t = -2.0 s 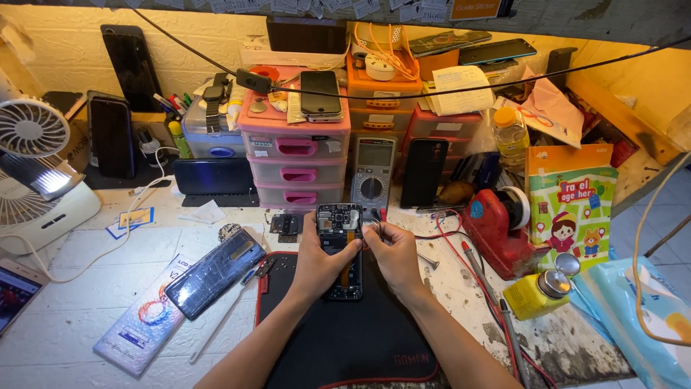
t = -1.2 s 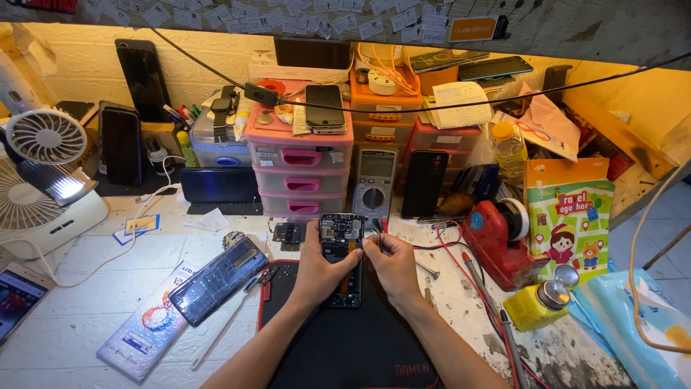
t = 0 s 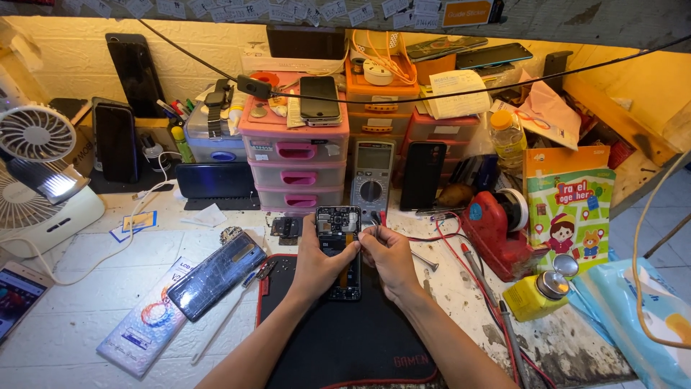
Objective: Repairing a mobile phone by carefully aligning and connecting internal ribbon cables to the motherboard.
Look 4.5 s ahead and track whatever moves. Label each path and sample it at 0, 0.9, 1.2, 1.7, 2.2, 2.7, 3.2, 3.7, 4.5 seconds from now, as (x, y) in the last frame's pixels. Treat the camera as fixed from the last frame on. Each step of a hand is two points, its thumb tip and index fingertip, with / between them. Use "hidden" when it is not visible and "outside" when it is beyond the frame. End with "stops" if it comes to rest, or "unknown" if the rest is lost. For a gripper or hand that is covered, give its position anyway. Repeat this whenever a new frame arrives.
opened phone with exposed motherboard: (339, 253) (338, 253) (337, 252) (325, 243) (331, 247) (334, 251) (335, 252) (335, 253) (317, 242)
thin dark tweezers: (377, 228) (377, 228) (375, 227) (375, 233) (367, 230) (373, 233) (373, 233) (374, 234) (374, 246)
left hand: (356, 244)/(330, 215) (357, 244)/(329, 215) (355, 241)/(327, 212) (340, 229)/(315, 212) (345, 234)/(320, 214) (347, 238)/(331, 216) (346, 239)/(329, 214) (347, 241)/(331, 217) (327, 223)/(308, 214)
right hand: (361, 235)/(358, 237) (360, 237)/(358, 237) (359, 237)/(356, 236) (372, 222)/(366, 239) (361, 230)/(352, 208) (362, 232)/(353, 226) (365, 231)/(354, 223) (365, 232)/(354, 237) (361, 245)/(358, 246)

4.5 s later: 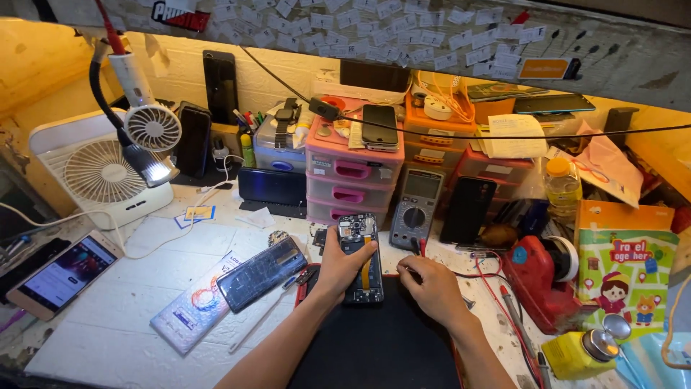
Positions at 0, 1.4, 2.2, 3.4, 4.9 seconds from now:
opened phone with exposed motherboard: (361, 259) (338, 236) (348, 244) (370, 268) (370, 272)
left hand: (373, 243)/(354, 231) (345, 218)/(326, 215) (357, 225)/(343, 217) (386, 256)/(370, 236) (390, 264)/(369, 237)
right hand: (401, 270)/(397, 270) (400, 269)/(396, 263) (399, 258)/(393, 253) (400, 260)/(392, 254) (400, 264)/(392, 262)

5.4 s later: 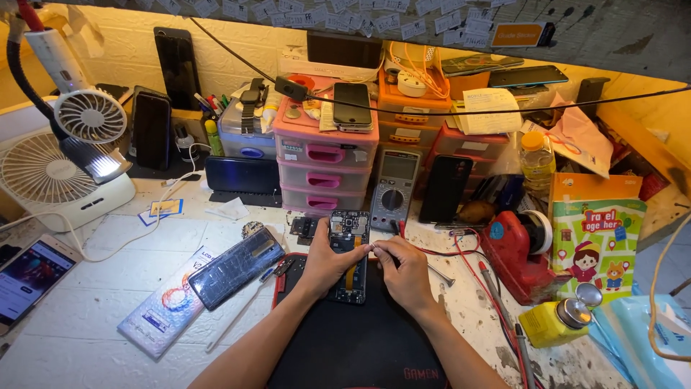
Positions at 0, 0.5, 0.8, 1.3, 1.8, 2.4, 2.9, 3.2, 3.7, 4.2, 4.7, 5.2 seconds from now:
opened phone with exposed motherboard: (349, 257) (348, 258) (348, 257) (349, 258) (347, 254) (348, 255) (349, 255) (349, 258) (348, 257) (348, 256) (346, 255) (333, 238)
thin dark tweezers: (389, 255) (389, 257) (388, 256) (387, 254) (396, 247) (388, 254) (388, 252) (387, 253) (386, 252) (384, 251) (396, 236) (398, 242)
left hand: (369, 248)/(344, 221) (369, 247)/(343, 221) (369, 247)/(347, 221) (370, 245)/(344, 221) (367, 244)/(341, 222) (369, 245)/(343, 223) (367, 243)/(346, 222) (367, 245)/(347, 222) (370, 244)/(345, 223) (370, 242)/(344, 225) (367, 241)/(342, 226) (351, 223)/(322, 209)
right hand: (377, 245)/(368, 247) (378, 245)/(369, 248) (376, 249)/(369, 245) (378, 242)/(369, 245) (387, 235)/(380, 236) (377, 242)/(369, 244) (376, 245)/(372, 241) (376, 244)/(371, 240) (374, 238)/(368, 244) (371, 239)/(367, 242) (388, 226)/(384, 226) (381, 235)/(377, 234)

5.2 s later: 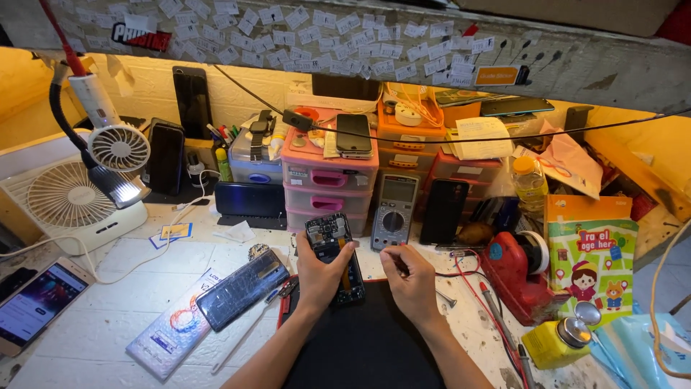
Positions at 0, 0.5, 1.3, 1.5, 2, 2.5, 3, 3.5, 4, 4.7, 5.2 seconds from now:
opened phone with exposed motherboard: (336, 259) (312, 246) (309, 245) (312, 244) (326, 252) (355, 276) (363, 283) (363, 286) stops
thin dark tweezers: (398, 263) (398, 276) (386, 280) (383, 280) (375, 282) (409, 257) (406, 267) (405, 271) stops
left hand: (353, 245)/(325, 232) (325, 229)/(296, 221) (320, 227)/(290, 221) (323, 226)/(294, 221) (338, 231)/(316, 227) (374, 264)/(350, 241) (384, 277)/(356, 246) (384, 279)/(359, 247) stops
right hand: (382, 256)/(379, 256) (383, 273)/(391, 286) (364, 272)/(386, 230) (354, 278)/(365, 250) (370, 291)/(370, 275) (395, 255)/(392, 248) (386, 258)/(383, 253) (390, 260)/(385, 255) (388, 258)/(381, 258) stops

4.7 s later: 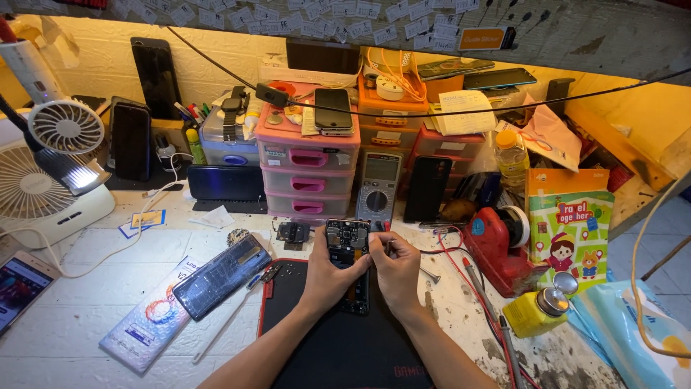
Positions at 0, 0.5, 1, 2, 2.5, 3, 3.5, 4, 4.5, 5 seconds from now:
left hand: (368, 256)/(342, 226) (370, 256)/(344, 227) (364, 251)/(342, 228) (366, 253)/(340, 228) (367, 255)/(341, 227) (368, 255)/(346, 228) (369, 255)/(349, 230) (357, 251)/(364, 238) (361, 256)/(354, 216) (364, 256)/(349, 217)

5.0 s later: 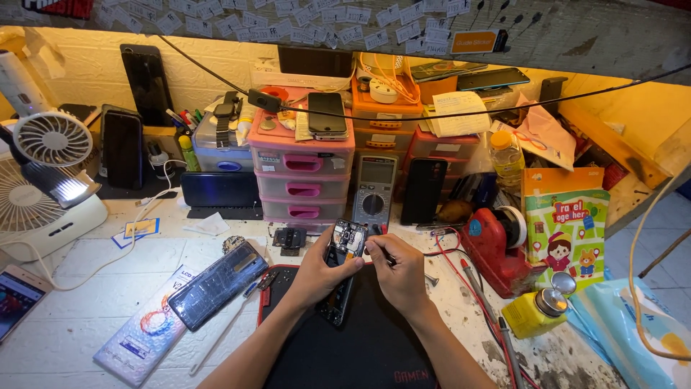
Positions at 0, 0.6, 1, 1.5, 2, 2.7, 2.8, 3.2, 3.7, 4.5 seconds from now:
opened phone with exposed motherboard: (341, 272) (343, 274) (341, 270) (341, 268) (328, 257) (313, 247) (313, 244) (311, 241) (312, 242) (346, 267)
thin dark tweezers: (387, 255) (387, 254) (385, 251) (384, 249) (387, 246) (362, 188) (363, 175) (365, 196) (368, 222) (387, 242)
left hand: (362, 261)/(346, 221) (369, 261)/(344, 223) (364, 252)/(346, 224) (372, 254)/(339, 226) (349, 237)/(321, 224) (329, 220)/(307, 216) (329, 217)/(307, 213) (325, 215)/(302, 210) (331, 221)/(299, 210) (371, 252)/(343, 228)
right hand: (370, 237)/(362, 243) (371, 239)/(366, 247) (372, 232)/(361, 242) (369, 237)/(366, 237) (379, 241)/(380, 244) (357, 184)/(358, 188) (358, 170)/(361, 175) (346, 177)/(351, 173) (352, 217)/(365, 235) (370, 228)/(364, 232)

